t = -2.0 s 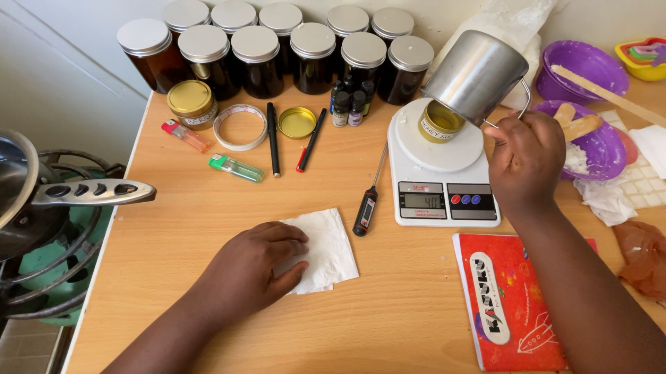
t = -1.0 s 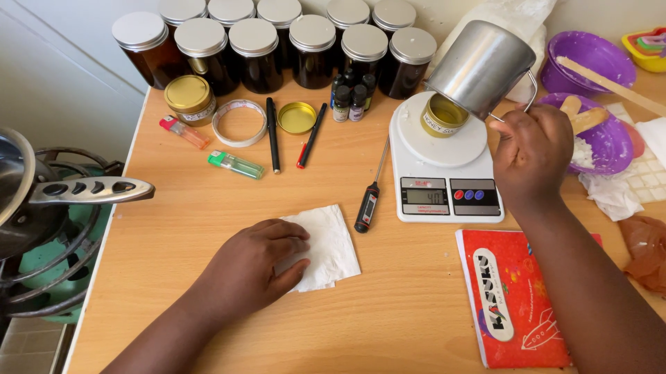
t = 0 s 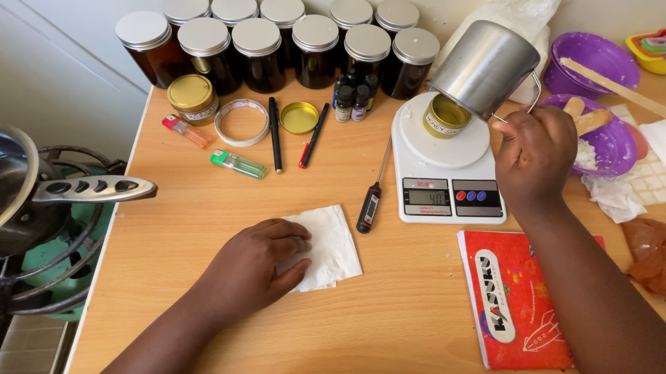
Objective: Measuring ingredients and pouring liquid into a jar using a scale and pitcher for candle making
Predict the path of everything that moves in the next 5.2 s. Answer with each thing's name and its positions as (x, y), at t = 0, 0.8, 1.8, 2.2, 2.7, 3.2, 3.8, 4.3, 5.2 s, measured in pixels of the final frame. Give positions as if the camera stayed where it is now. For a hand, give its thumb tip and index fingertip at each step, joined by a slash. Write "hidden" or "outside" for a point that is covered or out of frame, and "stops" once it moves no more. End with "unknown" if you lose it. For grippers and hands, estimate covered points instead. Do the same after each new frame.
right hand: (515, 117)/(504, 126) (519, 116)/(504, 123) (521, 119)/(504, 124) (519, 116)/(505, 125) (521, 116)/(504, 124) (518, 114)/(505, 122) (520, 115)/(505, 123) (527, 112)/(516, 118) (524, 114)/(511, 121)

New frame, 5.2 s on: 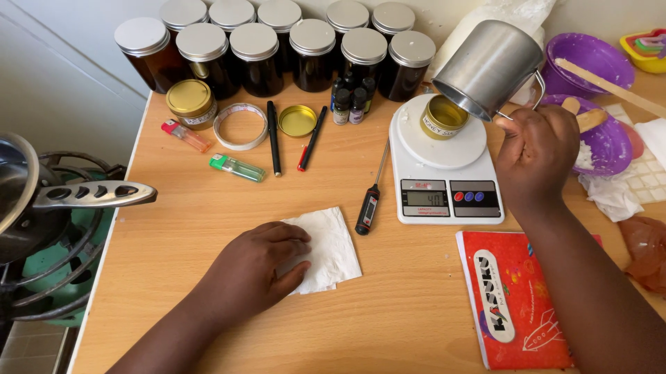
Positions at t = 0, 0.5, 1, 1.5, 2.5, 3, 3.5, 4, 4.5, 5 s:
stainless steel pouring mug: (488, 69) (495, 67) (524, 55) (389, 123) (309, 184) stops
gold tin lid: (297, 121) (297, 121) (297, 121) (297, 121) (297, 121) (297, 121) (281, 121) (287, 123) (284, 100) (339, 91)
all-black marker pen: (274, 138) (274, 138) (274, 138) (274, 138) (274, 138) (274, 138) (267, 132) (267, 150) (250, 201) (245, 205)
roll of tape: (240, 126) (240, 126) (240, 126) (240, 126) (240, 126) (240, 126) (235, 127) (235, 147) (244, 163) (242, 168)
green lighter: (237, 167) (237, 167) (237, 167) (237, 167) (237, 167) (225, 173) (214, 178) (204, 183) hidden hidden
left hand: (308, 266)/(305, 258) (307, 267)/(303, 262) (309, 275)/(304, 267) (310, 266)/(308, 262) (307, 257)/(300, 256) (255, 146)/(251, 117) (277, 149)/(275, 136) (269, 174)/(277, 161) (245, 163)/(254, 155) (240, 156)/(215, 153)
right hand: (519, 114)/(507, 122) (521, 108)/(518, 118) (569, 84)/(561, 89) (445, 137)/(442, 141) (355, 165)/(356, 185) (293, 110)/(293, 112) (281, 139)/(276, 118) (290, 141)/(283, 114) (274, 109)/(276, 83) (330, 93)/(348, 64)

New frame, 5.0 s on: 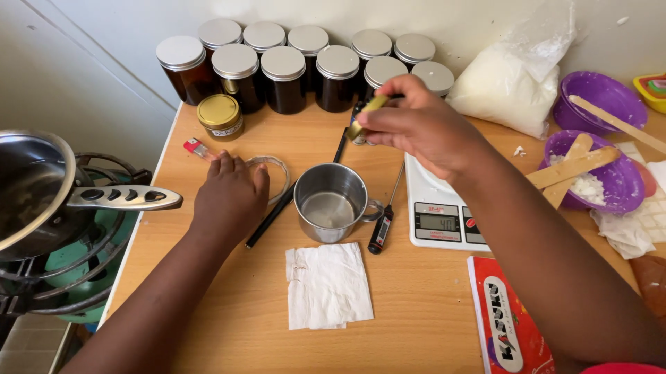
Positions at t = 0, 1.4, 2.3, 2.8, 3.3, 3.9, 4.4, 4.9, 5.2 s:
gold tin lid: (366, 116) (404, 145) (401, 146) (401, 145) (402, 145) (432, 110) (446, 157) (317, 217) (309, 160)
left hand: (264, 168)/(238, 164) (235, 121)/(226, 121) (219, 124)/(228, 115) (210, 122)/(229, 118) (218, 117)/(223, 101) (320, 247)/(328, 242) (330, 248)/(387, 270) (272, 175)/(344, 181) (271, 118)/(340, 122)
right hand: (359, 118)/(376, 92) (415, 140)/(409, 130) (412, 143)/(404, 133) (411, 142)/(403, 132) (410, 151)/(396, 125) (442, 113)/(436, 99) (474, 150)/(428, 140) (398, 236)/(393, 233) (329, 327)/(302, 301)

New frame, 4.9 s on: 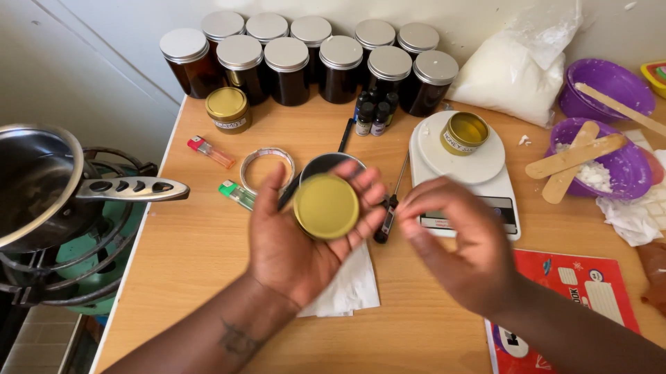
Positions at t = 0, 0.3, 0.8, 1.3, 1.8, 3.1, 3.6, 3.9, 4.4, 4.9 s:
gold tin lid: (326, 206) (317, 149) (361, 146) (395, 138) (432, 130) (306, 131) (278, 113) (338, 145) (451, 83) (474, 120)
white paper tissue: (348, 286) (327, 274) (373, 92) (357, 102) hidden (323, 165) (308, 270) stops
left hand: (282, 163)/(352, 169) (280, 107)/(348, 110) (333, 89)/(371, 81) (335, 105)/(392, 115) (462, 197)/(421, 96) (255, 92)/(302, 82) (210, 52)/(275, 29) (284, 74)/(355, 66) (275, 125)/(317, 115) (368, 334)/(377, 259)
right hand: (408, 222)/(403, 219) (338, 315)/(311, 290) (383, 130)/(376, 111) (383, 122)/(361, 96) (417, 95)/(418, 102) (355, 175)/(312, 144) (302, 270)/(296, 250) (327, 188)/(340, 102) (445, 121)/(453, 37) (468, 138)/(465, 105)

